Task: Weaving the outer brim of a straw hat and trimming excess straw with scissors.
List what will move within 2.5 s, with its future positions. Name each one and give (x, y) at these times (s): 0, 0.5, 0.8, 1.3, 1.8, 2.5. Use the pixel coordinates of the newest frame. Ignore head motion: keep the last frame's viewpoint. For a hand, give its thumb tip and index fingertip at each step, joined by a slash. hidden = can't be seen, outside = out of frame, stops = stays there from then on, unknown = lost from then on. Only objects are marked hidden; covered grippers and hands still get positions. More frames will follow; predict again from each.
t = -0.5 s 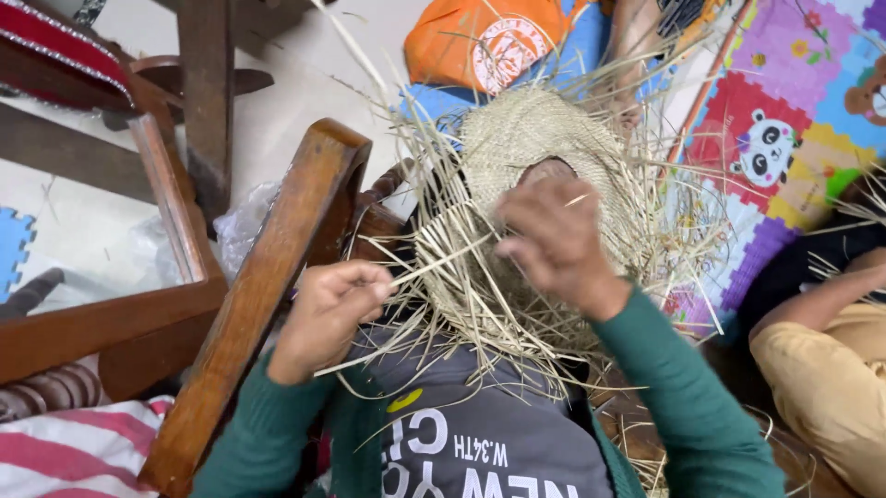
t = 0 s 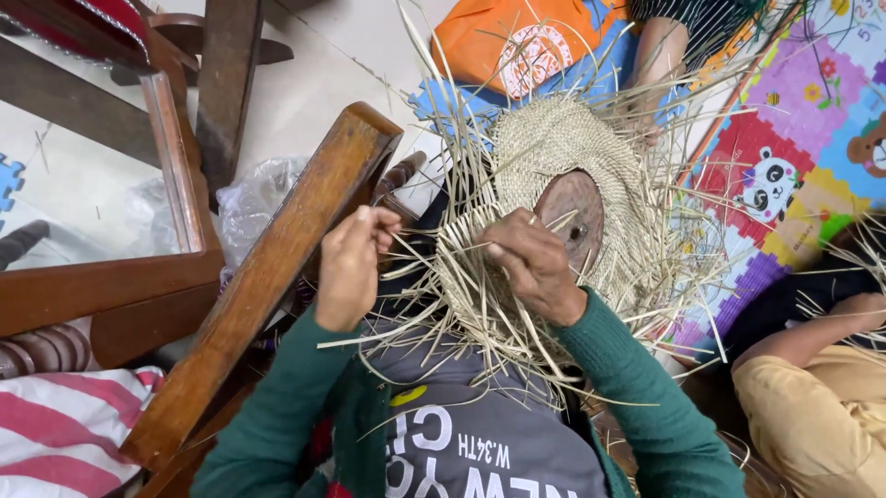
long straw strand: (440, 257) (438, 235) (440, 235) (455, 223) (454, 218) (443, 233)
left hand: (364, 210)/(396, 216) (448, 235)/(427, 230) (445, 233)/(419, 218) (444, 225)/(443, 231) (439, 216)/(444, 237) (445, 219)/(434, 246)
right hand: (489, 243)/(476, 242) (455, 226)/(456, 224) (453, 231)/(453, 231) (499, 208)/(492, 209) (486, 203)/(503, 200) (462, 239)/(467, 231)

